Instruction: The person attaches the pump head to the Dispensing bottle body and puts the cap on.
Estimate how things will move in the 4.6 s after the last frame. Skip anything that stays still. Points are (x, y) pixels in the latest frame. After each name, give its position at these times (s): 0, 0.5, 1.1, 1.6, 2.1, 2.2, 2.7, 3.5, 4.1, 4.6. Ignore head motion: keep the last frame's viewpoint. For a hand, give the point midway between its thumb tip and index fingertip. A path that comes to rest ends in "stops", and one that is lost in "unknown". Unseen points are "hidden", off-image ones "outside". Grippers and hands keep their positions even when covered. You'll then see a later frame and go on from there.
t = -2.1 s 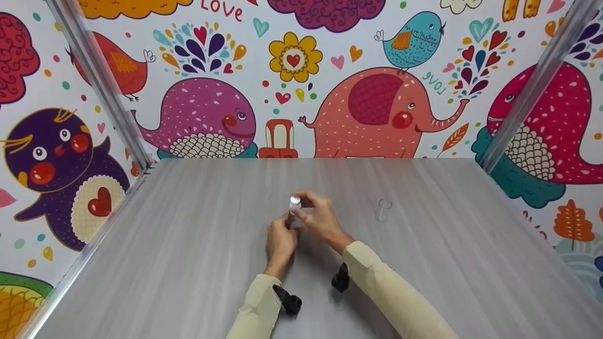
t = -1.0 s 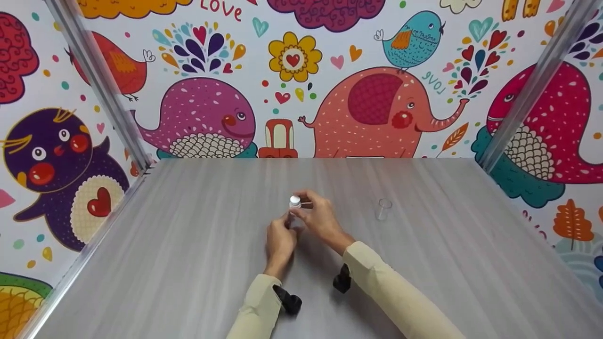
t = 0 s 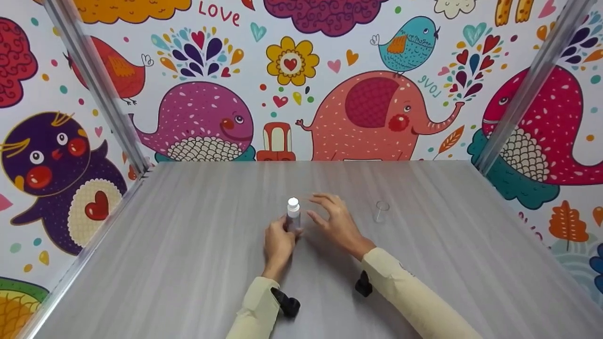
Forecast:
right hand: (308, 211) (319, 214) (339, 215) (357, 212) (373, 209) (375, 209) (378, 209) stops

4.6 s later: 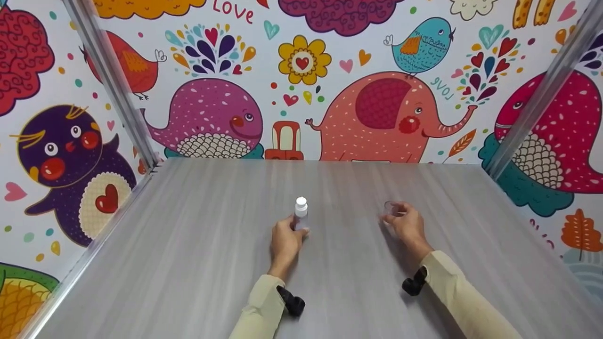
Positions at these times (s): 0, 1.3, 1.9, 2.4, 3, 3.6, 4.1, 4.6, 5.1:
clear plastic cap: (390, 209) (383, 198) (376, 195) (367, 193) (352, 193) (337, 195) (324, 197) (317, 196) (310, 194)
right hand: (387, 216) (379, 205) (371, 201) (364, 198) (350, 199) (333, 200) (322, 199) (316, 198) (307, 195)

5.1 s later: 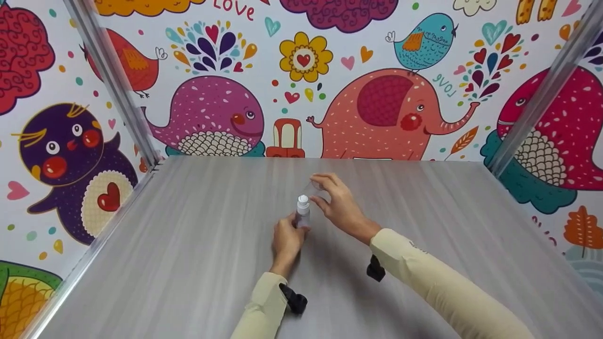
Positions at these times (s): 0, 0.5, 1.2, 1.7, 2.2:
clear plastic cap: (312, 192) (307, 197) (304, 203) stops
right hand: (309, 193) (304, 196) (300, 205) (300, 207) (301, 210)

